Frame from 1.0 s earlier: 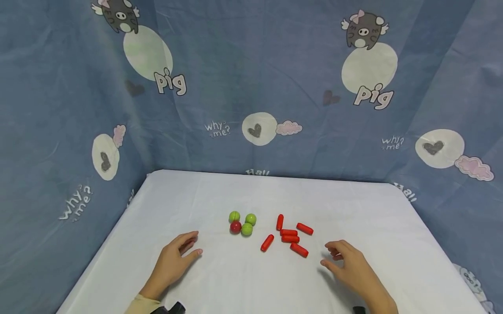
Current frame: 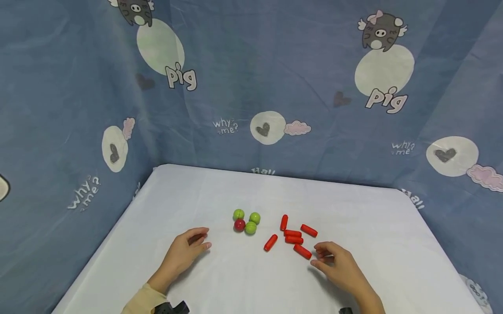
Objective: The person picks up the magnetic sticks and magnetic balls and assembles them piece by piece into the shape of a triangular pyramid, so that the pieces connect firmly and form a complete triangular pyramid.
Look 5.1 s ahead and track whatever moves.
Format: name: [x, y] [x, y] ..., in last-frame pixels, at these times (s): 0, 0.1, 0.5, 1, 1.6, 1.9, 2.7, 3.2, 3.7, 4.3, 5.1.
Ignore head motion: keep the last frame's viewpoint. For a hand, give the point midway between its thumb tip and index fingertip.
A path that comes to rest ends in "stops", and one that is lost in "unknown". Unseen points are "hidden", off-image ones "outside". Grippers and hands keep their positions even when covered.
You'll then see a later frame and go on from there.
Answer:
dark red magnetic ball: [240, 225] [240, 225] [240, 225] [240, 225] [240, 225] [240, 225] [239, 223] [240, 223] [239, 222] [243, 219] [251, 225]
red magnetic stick: [303, 251] [303, 251] [303, 251] [303, 251] [303, 251] [303, 251] [302, 250] [302, 250] [304, 249] [301, 247] [283, 245]
left hand: [202, 235] [202, 234] [211, 229] [223, 226] [229, 222] [231, 222] [234, 222] [234, 222] [234, 220] [238, 216] [245, 223]
right hand: [304, 255] [304, 254] [302, 255] [297, 254] [295, 253] [294, 253] [295, 252] [296, 252] [296, 251] [294, 249] [277, 248]

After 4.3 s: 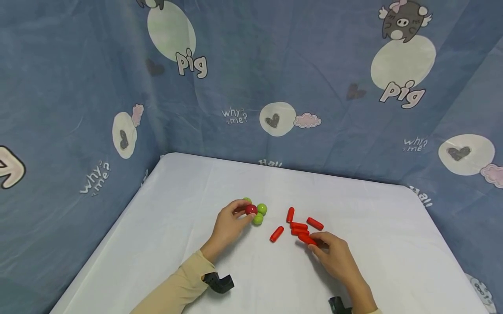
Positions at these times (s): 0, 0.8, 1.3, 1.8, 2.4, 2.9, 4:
dark red magnetic ball: [251, 210] [258, 217] [262, 222] [264, 224] [266, 226] [267, 226] [269, 238]
red magnetic stick: [307, 240] [290, 238] [290, 235] [286, 232] [283, 233] [283, 233] [284, 243]
left hand: [246, 208] [253, 215] [257, 220] [258, 221] [260, 223] [261, 224] [263, 237]
right hand: [300, 242] [284, 240] [281, 236] [279, 234] [276, 235] [276, 236] [278, 245]

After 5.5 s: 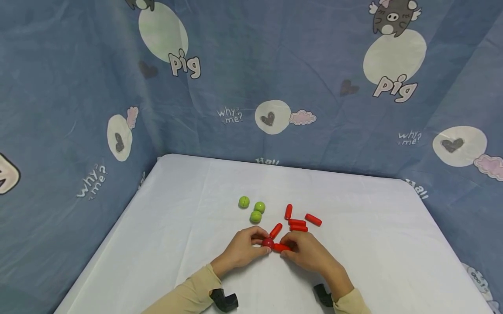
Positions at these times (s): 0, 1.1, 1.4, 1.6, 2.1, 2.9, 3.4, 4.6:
dark red magnetic ball: [268, 243] [278, 245] [284, 243] [287, 243] [287, 242] [286, 242] [286, 242] [282, 239]
red magnetic stick: [282, 248] [291, 250] [298, 248] [301, 248] [301, 248] [301, 248] [300, 249] [295, 246]
red magnetic stick: [275, 231] [275, 231] [275, 231] [275, 231] [275, 231] [273, 231] [269, 233] [261, 245]
left hand: [262, 243] [263, 234] [264, 233] [265, 234] [268, 232] [266, 231] [261, 233] [254, 246]
right hand: [272, 250] [281, 251] [287, 251] [289, 251] [289, 250] [289, 250] [289, 250] [285, 248]

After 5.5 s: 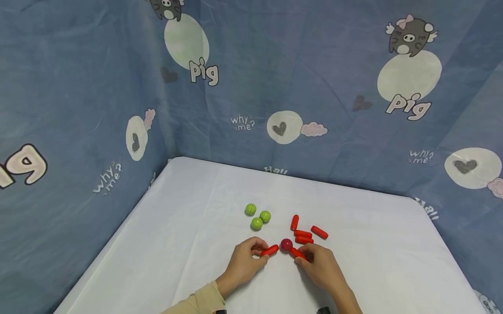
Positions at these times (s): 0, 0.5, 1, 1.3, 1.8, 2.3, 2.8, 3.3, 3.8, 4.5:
dark red magnetic ball: [286, 245] [284, 245] [283, 245] [284, 244] [283, 242] [285, 241] [288, 246] [290, 248] [293, 250] [294, 252]
red magnetic stick: [299, 255] [296, 254] [296, 255] [295, 254] [291, 254] [289, 255] [288, 264] [287, 267] [288, 269] [289, 271]
left hand: [261, 252] [262, 251] [262, 251] [262, 251] [263, 250] [264, 247] [264, 246] [267, 245] stops
right hand: [289, 255] [286, 255] [286, 255] [285, 255] [281, 257] [280, 258] [282, 251] [280, 247] [279, 249] [276, 250]

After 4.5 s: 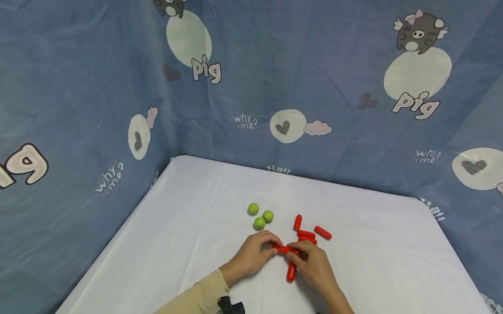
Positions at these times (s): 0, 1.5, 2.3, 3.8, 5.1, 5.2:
left hand: [273, 247] [246, 221] [249, 222] [255, 220] stops

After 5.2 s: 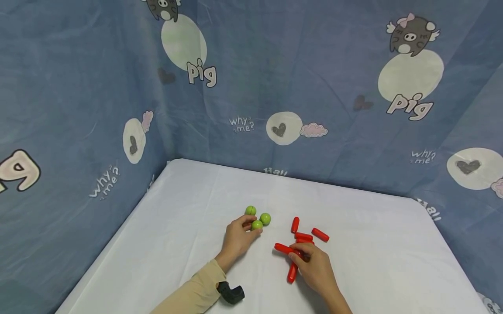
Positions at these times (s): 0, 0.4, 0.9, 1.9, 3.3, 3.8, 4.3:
green magnetic ball: [257, 226] [257, 227] [261, 231] [266, 239] stops
left hand: [252, 223] [252, 226] [256, 231] [261, 238] stops

